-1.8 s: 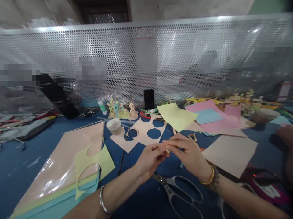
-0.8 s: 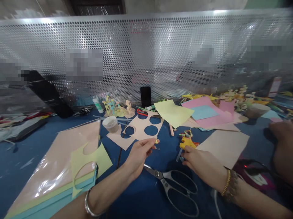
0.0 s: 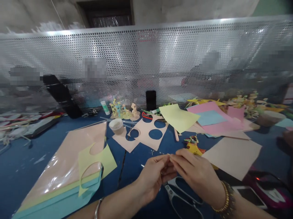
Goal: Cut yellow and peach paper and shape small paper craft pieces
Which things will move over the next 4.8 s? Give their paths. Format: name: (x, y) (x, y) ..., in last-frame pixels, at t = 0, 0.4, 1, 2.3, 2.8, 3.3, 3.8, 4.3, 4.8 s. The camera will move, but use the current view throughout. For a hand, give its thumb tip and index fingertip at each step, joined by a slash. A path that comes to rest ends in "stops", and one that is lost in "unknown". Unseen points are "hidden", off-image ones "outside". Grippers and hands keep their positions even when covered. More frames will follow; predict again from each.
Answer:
large silver scissors: (175, 191) (175, 191) (175, 191) (175, 191) (175, 191) (163, 177) (170, 185) (168, 159) (164, 149)
large peach paper sheet with circular holes: (149, 131) (149, 131) (149, 131) (149, 131) (149, 131) (143, 125) (145, 117) (145, 123) (157, 176)
left hand: (172, 153)/(176, 161) (173, 164)/(177, 174) (171, 160)/(183, 176) unknown
right hand: (176, 161)/(171, 159) (170, 167)/(173, 173) (179, 164)/(173, 171) (175, 169)/(165, 165) (174, 171)/(164, 166) (169, 192)/(160, 182) (180, 198)/(161, 187) (168, 156)/(164, 149) (176, 152)/(170, 148)

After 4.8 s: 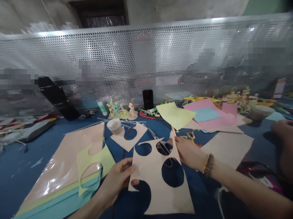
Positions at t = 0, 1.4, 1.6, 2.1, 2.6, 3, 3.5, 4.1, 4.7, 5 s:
large silver scissors: (162, 146) (162, 147) (162, 147) (162, 147) (162, 147) (162, 147) (160, 144) (150, 131) (153, 131) (153, 131)
large peach paper sheet with circular holes: (156, 172) (161, 179) stops
small paper cup with white rim: (114, 127) (153, 163) (150, 163) (150, 167) (152, 168) (152, 168) (152, 167) (152, 167) (147, 150) (145, 149)
left hand: (140, 163)/(139, 162) (157, 176)/(152, 148) (155, 176)/(150, 146) (150, 183)/(147, 152) (146, 189)/(147, 153) (146, 188)/(146, 152) (146, 191)/(147, 153) (147, 191)/(147, 153) (128, 146)/(136, 139) (133, 133)/(142, 128)
right hand: (173, 148)/(168, 145) (191, 185)/(181, 178) (190, 189)/(180, 182) (181, 159)/(174, 158) (168, 137)/(166, 133) (163, 140)/(165, 140) (161, 145)/(164, 142) (150, 132)/(149, 129) (153, 148)/(151, 134) (149, 150)/(150, 136)

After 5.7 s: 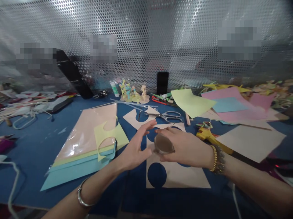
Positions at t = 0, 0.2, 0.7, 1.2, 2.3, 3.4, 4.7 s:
small paper cup with white rim: (163, 144) (165, 142) (165, 144) (166, 144) (164, 145) (172, 142) (169, 148)
peach pen: (188, 119) (188, 119) (188, 119) (188, 119) (205, 150) (247, 166) (183, 180)
left hand: (153, 146)/(156, 121) (159, 148)/(159, 118) (167, 157)/(166, 128) (156, 141)/(157, 124) (168, 137)/(175, 121) (172, 153)/(175, 125) (178, 141)/(183, 146)
right hand: (160, 158)/(156, 130) (187, 134)/(182, 114) unknown

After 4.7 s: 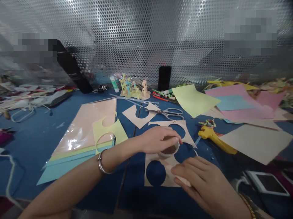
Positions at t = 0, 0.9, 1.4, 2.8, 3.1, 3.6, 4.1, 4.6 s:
peach pen: (183, 180) (187, 154) (185, 136) (187, 131) (177, 121) (161, 114) (193, 151) (196, 156)
left hand: (179, 140)/(184, 145) (178, 139)/(185, 143) (178, 135)/(182, 141) (183, 137)/(176, 141) (181, 138)/(175, 141) (180, 141)/(175, 141) (176, 134)/(174, 139) (168, 140)/(174, 132)
right hand: (178, 176)/(172, 175) (188, 154)/(186, 157) (183, 134)/(184, 138) (174, 130)/(177, 133) (168, 125)/(168, 127) (156, 114)/(161, 117) (179, 148)/(181, 143) (179, 146)/(180, 144)

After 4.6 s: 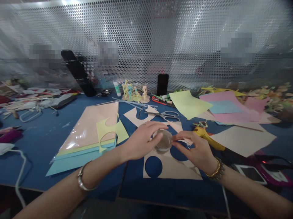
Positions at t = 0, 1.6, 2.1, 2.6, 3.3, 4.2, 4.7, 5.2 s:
peach pen: (183, 141) hidden hidden hidden (185, 151) hidden hidden hidden

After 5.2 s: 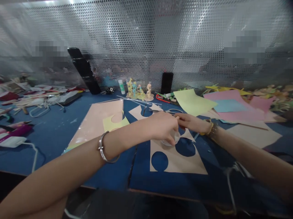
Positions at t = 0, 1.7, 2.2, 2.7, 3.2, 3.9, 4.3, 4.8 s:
small paper cup with white rim: (171, 139) (117, 95) (129, 98) stops
left hand: (176, 144)/(175, 137) (120, 91)/(114, 86) (132, 91)/(129, 88) (155, 126)/(158, 121) (149, 126)/(151, 125) (159, 135)/(158, 136) (165, 135)/(163, 134) (163, 136)/(164, 127)

